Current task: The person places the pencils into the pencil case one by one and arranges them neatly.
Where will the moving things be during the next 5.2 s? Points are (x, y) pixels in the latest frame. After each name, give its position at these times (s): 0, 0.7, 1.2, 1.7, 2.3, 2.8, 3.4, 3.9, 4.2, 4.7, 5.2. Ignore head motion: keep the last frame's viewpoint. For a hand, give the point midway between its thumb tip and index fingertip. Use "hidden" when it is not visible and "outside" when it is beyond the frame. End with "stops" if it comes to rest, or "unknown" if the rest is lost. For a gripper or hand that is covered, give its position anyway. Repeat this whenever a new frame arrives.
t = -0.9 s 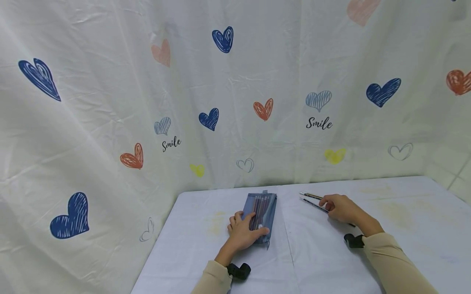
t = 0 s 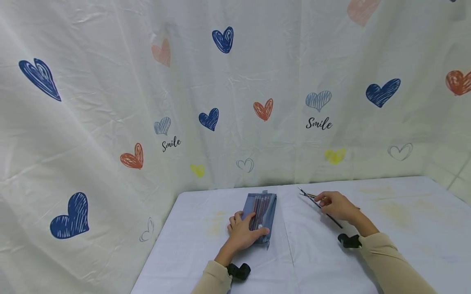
dark patterned pencil: (321, 207) (315, 207) (310, 210) (304, 214) (296, 217) (288, 220) (278, 217) (274, 218) hidden hidden hidden
right hand: (325, 207) (320, 205) (314, 207) (309, 212) (301, 215) (293, 218) (282, 214) (278, 211) (277, 211) (281, 210) (306, 203)

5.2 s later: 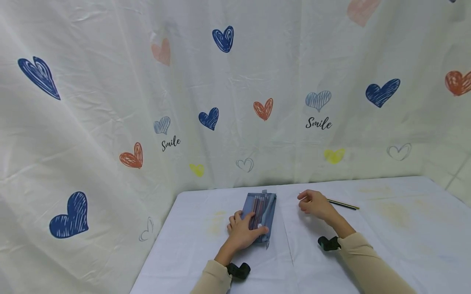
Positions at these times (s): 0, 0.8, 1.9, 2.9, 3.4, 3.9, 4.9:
black pencil: (330, 202) (330, 202) (327, 206) (323, 204) (318, 204) (313, 205) (299, 213)
right hand: (306, 203) (330, 201) (336, 207) (330, 205) (325, 204) (321, 204) (307, 213)

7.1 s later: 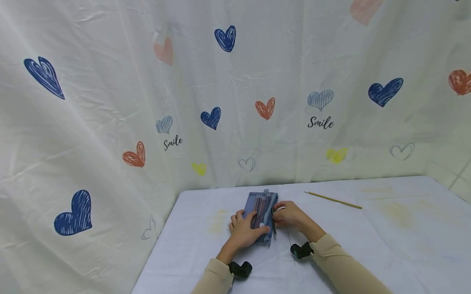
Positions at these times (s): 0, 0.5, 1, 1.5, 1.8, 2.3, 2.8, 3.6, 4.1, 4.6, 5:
right hand: (280, 214) (278, 215) (275, 215) (278, 215) (289, 209) (308, 199) (323, 198) (341, 201) (342, 205) (338, 204) (335, 203)

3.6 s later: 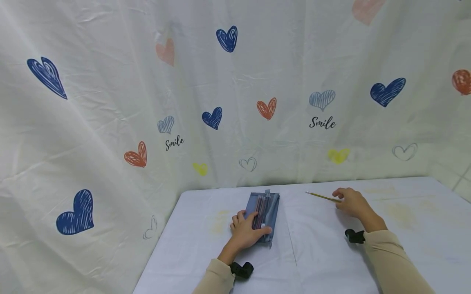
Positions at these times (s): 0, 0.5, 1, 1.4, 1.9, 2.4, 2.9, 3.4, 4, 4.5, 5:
yellow pencil: (335, 201) (333, 205) (331, 204) (329, 204) (328, 202) (326, 201) (321, 202) (314, 207) (302, 215) (295, 219) (285, 221)
right hand: (343, 201) (344, 205) (340, 205) (337, 204) (336, 202) (333, 201) (328, 201) (321, 207) (309, 214) (301, 219) (291, 219)

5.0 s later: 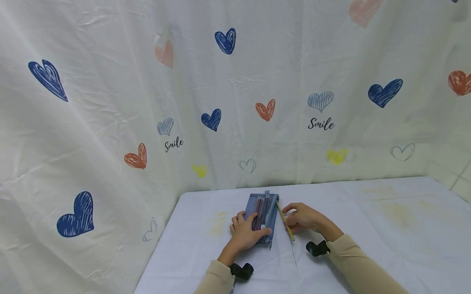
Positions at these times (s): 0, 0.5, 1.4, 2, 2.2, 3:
right hand: (291, 220) (284, 217) (278, 219) (281, 219) (290, 211) (326, 190)

